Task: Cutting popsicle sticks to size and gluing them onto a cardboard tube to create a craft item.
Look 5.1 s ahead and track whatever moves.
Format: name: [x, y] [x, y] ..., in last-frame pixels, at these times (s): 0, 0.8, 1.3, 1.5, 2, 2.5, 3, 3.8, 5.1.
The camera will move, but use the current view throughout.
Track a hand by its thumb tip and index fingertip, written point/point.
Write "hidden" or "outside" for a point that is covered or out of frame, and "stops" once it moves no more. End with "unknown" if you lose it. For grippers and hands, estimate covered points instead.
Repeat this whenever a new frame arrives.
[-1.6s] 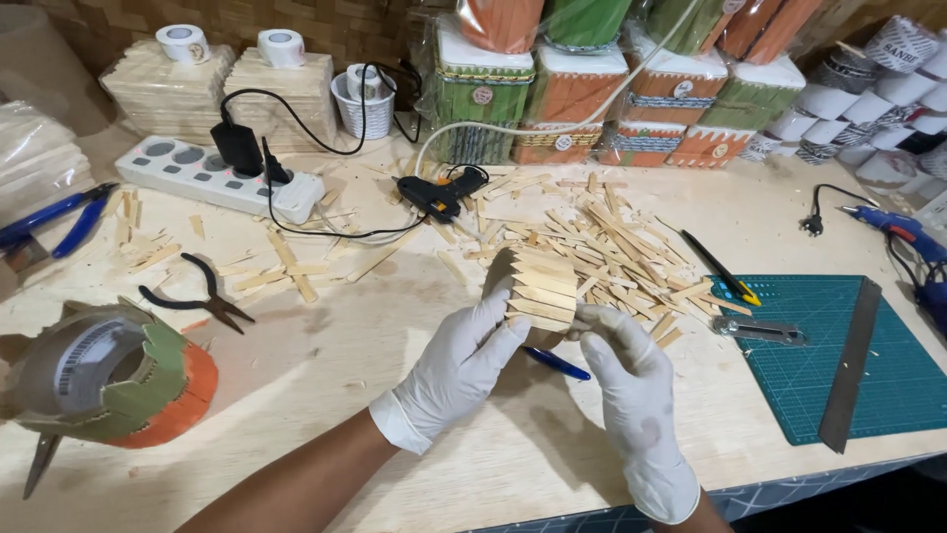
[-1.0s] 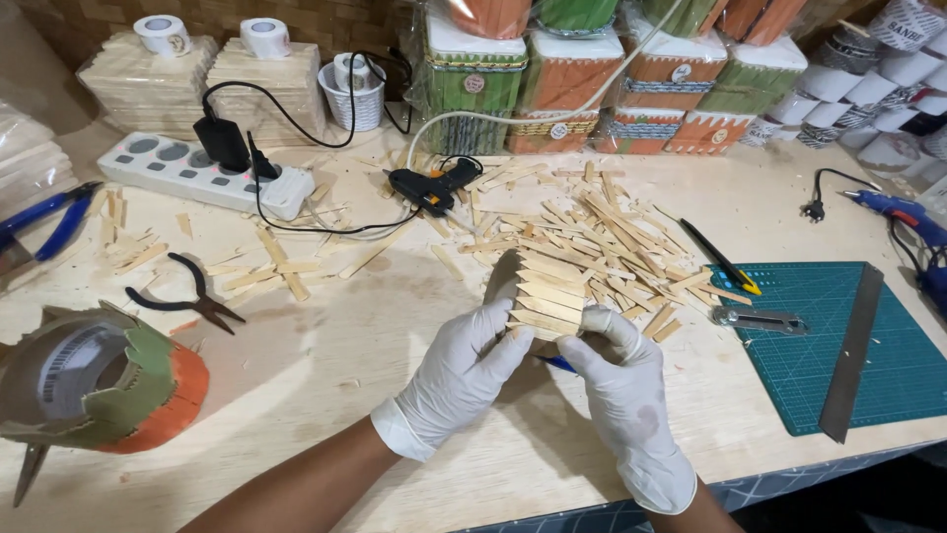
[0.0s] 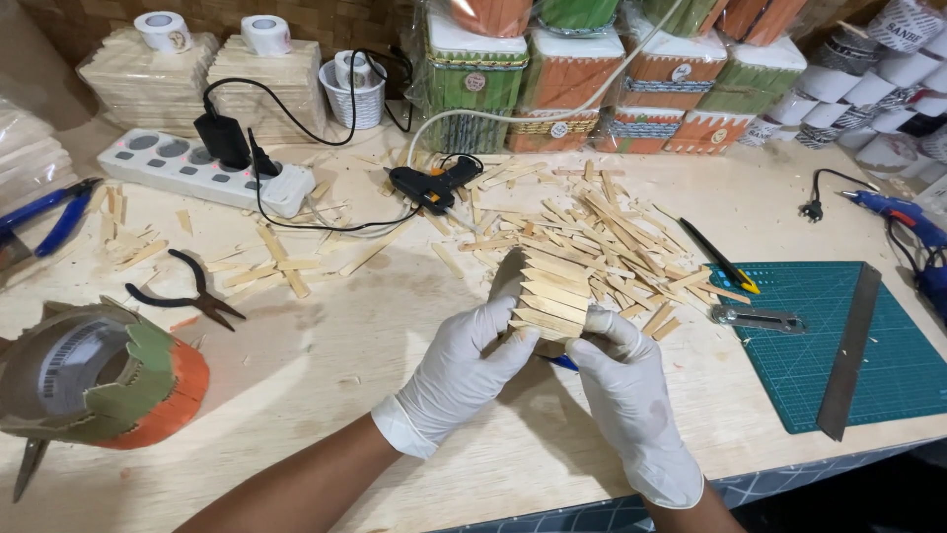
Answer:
left hand: [538, 328]/[559, 301] [537, 327]/[557, 302] [529, 321]/[546, 305] [514, 311]/[519, 279] [524, 311]/[543, 300] [544, 334]/[561, 315] [550, 338]/[558, 328] [553, 347]/[526, 346] [465, 261]/[476, 260]
right hand: [574, 349]/[577, 317] [571, 347]/[582, 326] [569, 343]/[572, 321] [557, 353]/[569, 309] [548, 350]/[560, 316] [567, 341]/[575, 326] [570, 349]/[571, 329] [591, 319]/[592, 359] [575, 305]/[566, 321]

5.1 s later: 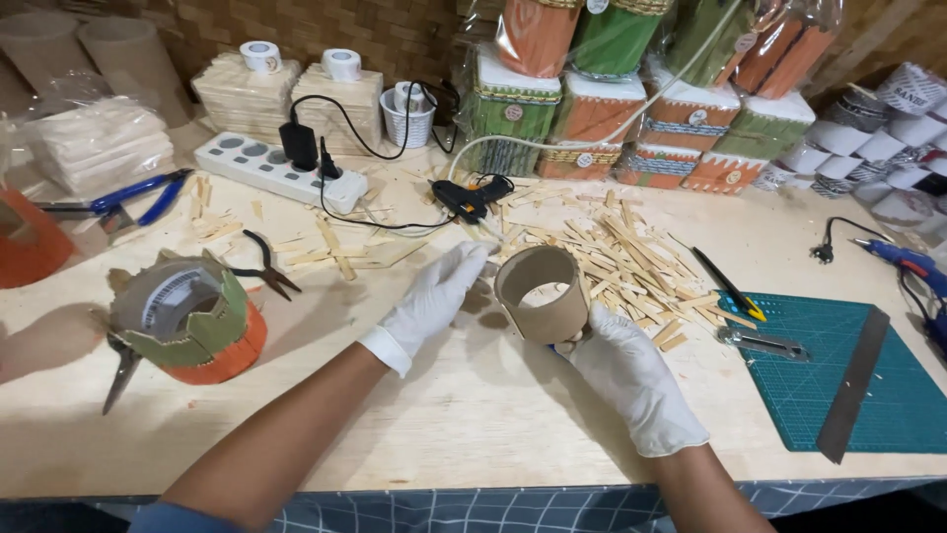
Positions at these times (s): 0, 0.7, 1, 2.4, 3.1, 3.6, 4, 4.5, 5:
cardboard tube with glued popsicle sticks: [543, 295] [443, 258] [432, 261] [493, 282] [502, 273] [501, 276] [499, 278] [512, 273] [481, 291]
blue-handled flush cutters: hidden hidden [539, 312] [590, 277] stops
left hand: [492, 248]/[501, 253] [412, 225]/[430, 230] [403, 230]/[418, 228] [437, 253]/[457, 238] [450, 259]/[460, 229] [455, 267]/[461, 263] [460, 271]/[466, 263] [481, 310]/[454, 223] [487, 319]/[469, 244]
right hand: [583, 292]/[574, 305] [492, 315]/[497, 288] [526, 334]/[543, 295] [520, 286]/[518, 290] [528, 286]/[530, 300] [523, 285]/[523, 278] [522, 291]/[522, 280] [552, 271]/[537, 299] [529, 287]/[519, 320]

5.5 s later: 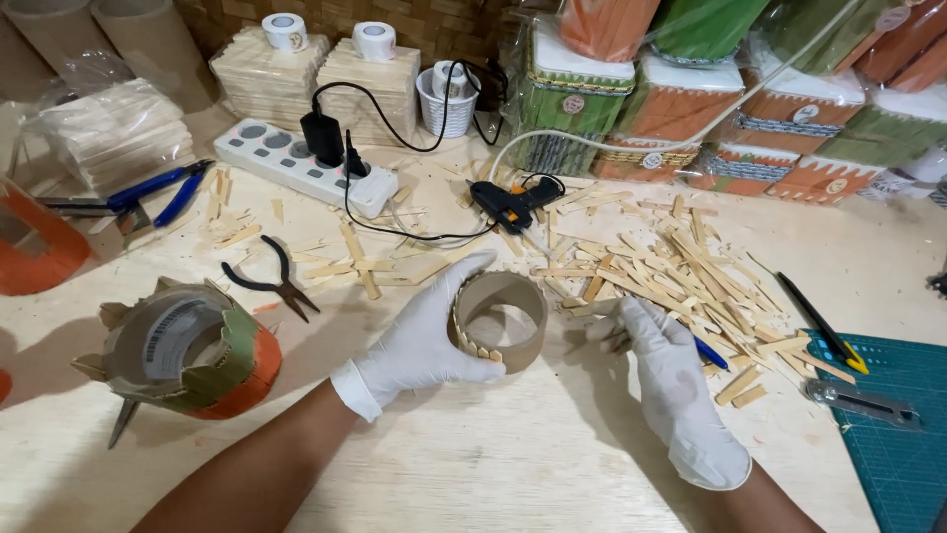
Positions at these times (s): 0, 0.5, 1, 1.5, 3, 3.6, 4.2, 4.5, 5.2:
cardboard tube with glued popsicle sticks: [499, 321] [495, 347] stops
left hand: [503, 370]/[492, 255] [487, 400]/[509, 299] [447, 261]/[481, 264] [442, 259]/[482, 278] stops
right hand: [627, 302]/[598, 315] [675, 270]/[670, 270] [747, 283]/[747, 278] [729, 303]/[739, 293] [704, 290]/[715, 286] [670, 284]/[689, 278] [698, 269]/[706, 268] [712, 266]/[719, 260] [701, 262]/[699, 260]

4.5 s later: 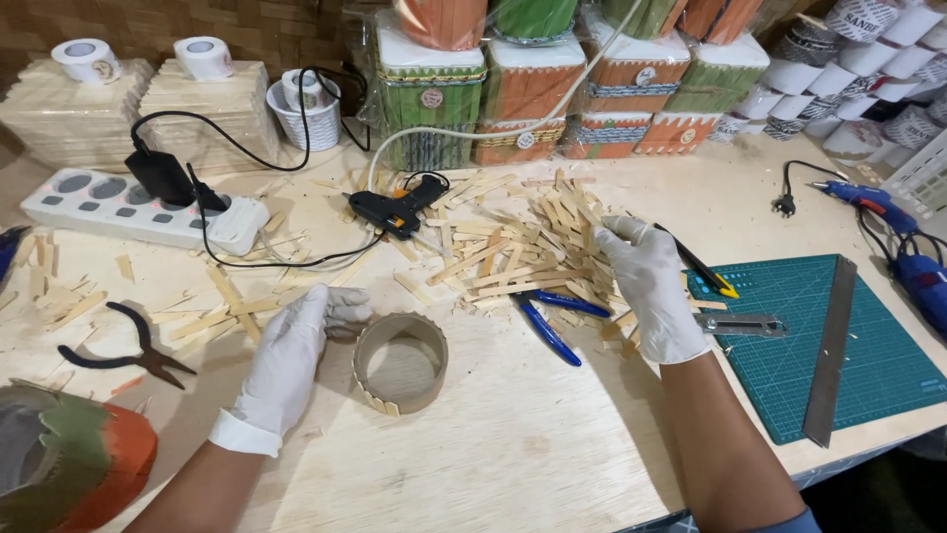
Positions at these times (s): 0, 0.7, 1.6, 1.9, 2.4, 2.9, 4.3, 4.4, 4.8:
tan round-ended popsicle stick: hidden hidden hidden hidden hidden hidden [558, 290] [568, 311] [556, 388]
left hand: [317, 284]/[364, 297] [315, 284]/[363, 295] [315, 283]/[363, 294] [315, 283]/[364, 296] [318, 282]/[362, 296] [316, 284]/[363, 296] [308, 292]/[332, 271] [338, 317]/[345, 286] [417, 405]/[404, 385]
right hand: [587, 232]/[595, 225] [576, 231]/[577, 229] [549, 265]/[553, 260] [579, 237]/[574, 232] [574, 246]/[563, 226] [518, 282]/[518, 277] [563, 260]/[557, 265] [573, 289]/[559, 296] [576, 410]/[551, 387]

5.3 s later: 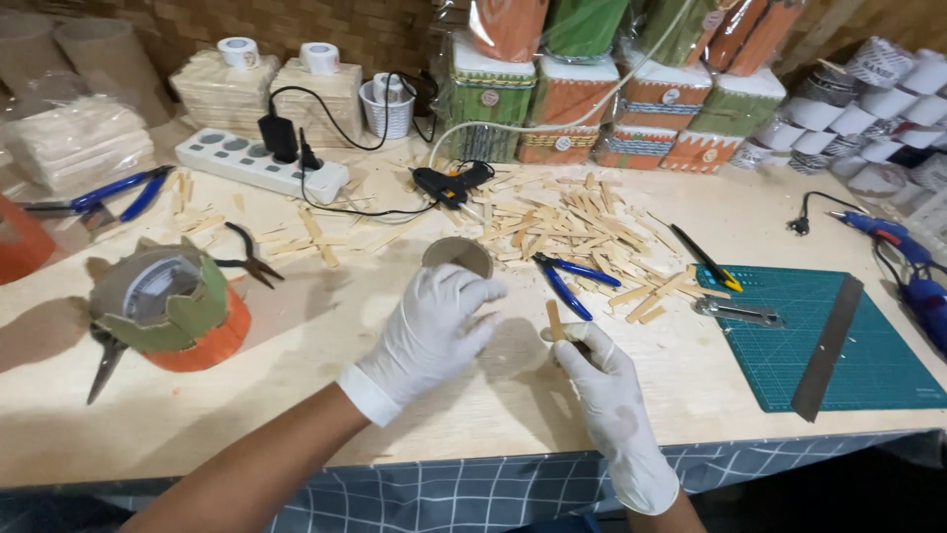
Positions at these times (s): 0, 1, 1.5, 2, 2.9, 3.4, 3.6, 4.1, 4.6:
cardboard tube with glued popsicle sticks: [457, 271] [447, 266] [447, 266] [447, 266] [447, 266] [453, 264] [455, 258] [490, 284] [489, 285]
tan round-ended popsicle stick: [556, 327] [500, 301] [497, 302] [514, 311] [533, 296] [518, 321] stops
pale pointed popsicle stick: hidden hidden hidden [684, 287] [605, 329] [574, 343] [555, 340] [512, 322] [507, 315]
left hand: [494, 316]/[498, 295] [503, 287]/[519, 302] [502, 286]/[517, 304] [521, 299]/[539, 306] [537, 309]/[550, 299] [485, 306]/[453, 267] [472, 280]/[458, 284] [487, 321]/[507, 299] [486, 322]/[503, 290]
right hand: [555, 346]/[550, 343] [735, 311]/[725, 295] [732, 291]/[729, 291] [691, 289]/[700, 300] [608, 338]/[594, 346] [579, 352]/[576, 343] [563, 351]/[559, 339] [527, 334]/[536, 322] [528, 327]/[540, 319]

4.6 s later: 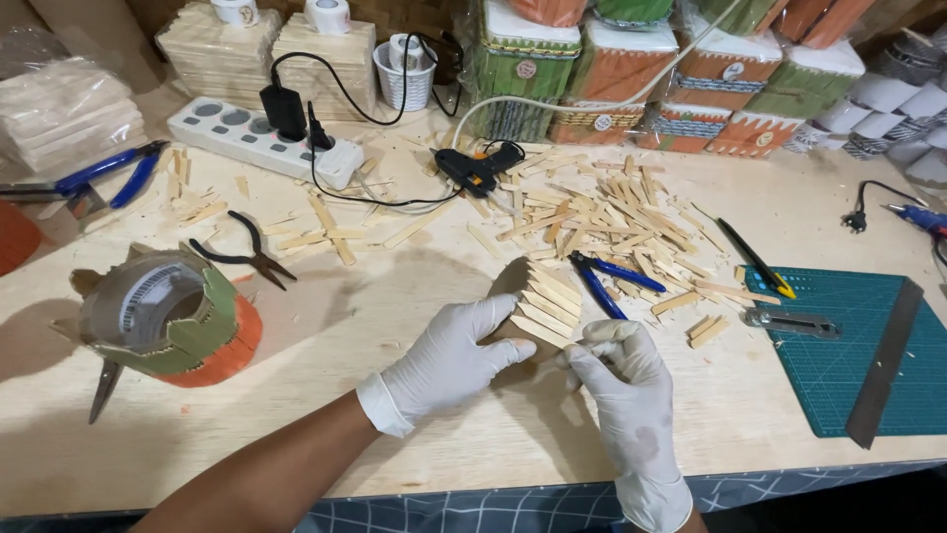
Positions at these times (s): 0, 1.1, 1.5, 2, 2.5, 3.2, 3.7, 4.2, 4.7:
cardboard tube with glued popsicle sticks: [534, 305] [532, 313] [535, 308] [509, 277] [494, 262] stops
blue-handled flush cutters: [605, 278] [605, 278] [605, 278] [605, 278] [635, 272] [562, 354] [569, 362] [554, 346] [554, 347]
pale pointed popsicle stick: [550, 336] [548, 343] [550, 344] [525, 306] [510, 290] [501, 289] [500, 286] [500, 286] [506, 292]
left hand: [529, 346]/[548, 308] [532, 340]/[539, 332] [537, 335]/[551, 303] [510, 303]/[521, 279] [493, 292]/[499, 287] [484, 293]/[487, 280] [483, 290]/[486, 278] [483, 289]/[491, 273] [490, 294]/[494, 293]
right hand: [573, 349]/[587, 340] [562, 358]/[580, 345] [559, 360]/[579, 343] [603, 318]/[651, 255] [623, 295]/[662, 266] [530, 464]/[554, 367] [558, 368]/[543, 365] [542, 352]/[547, 316] [540, 351]/[552, 322]

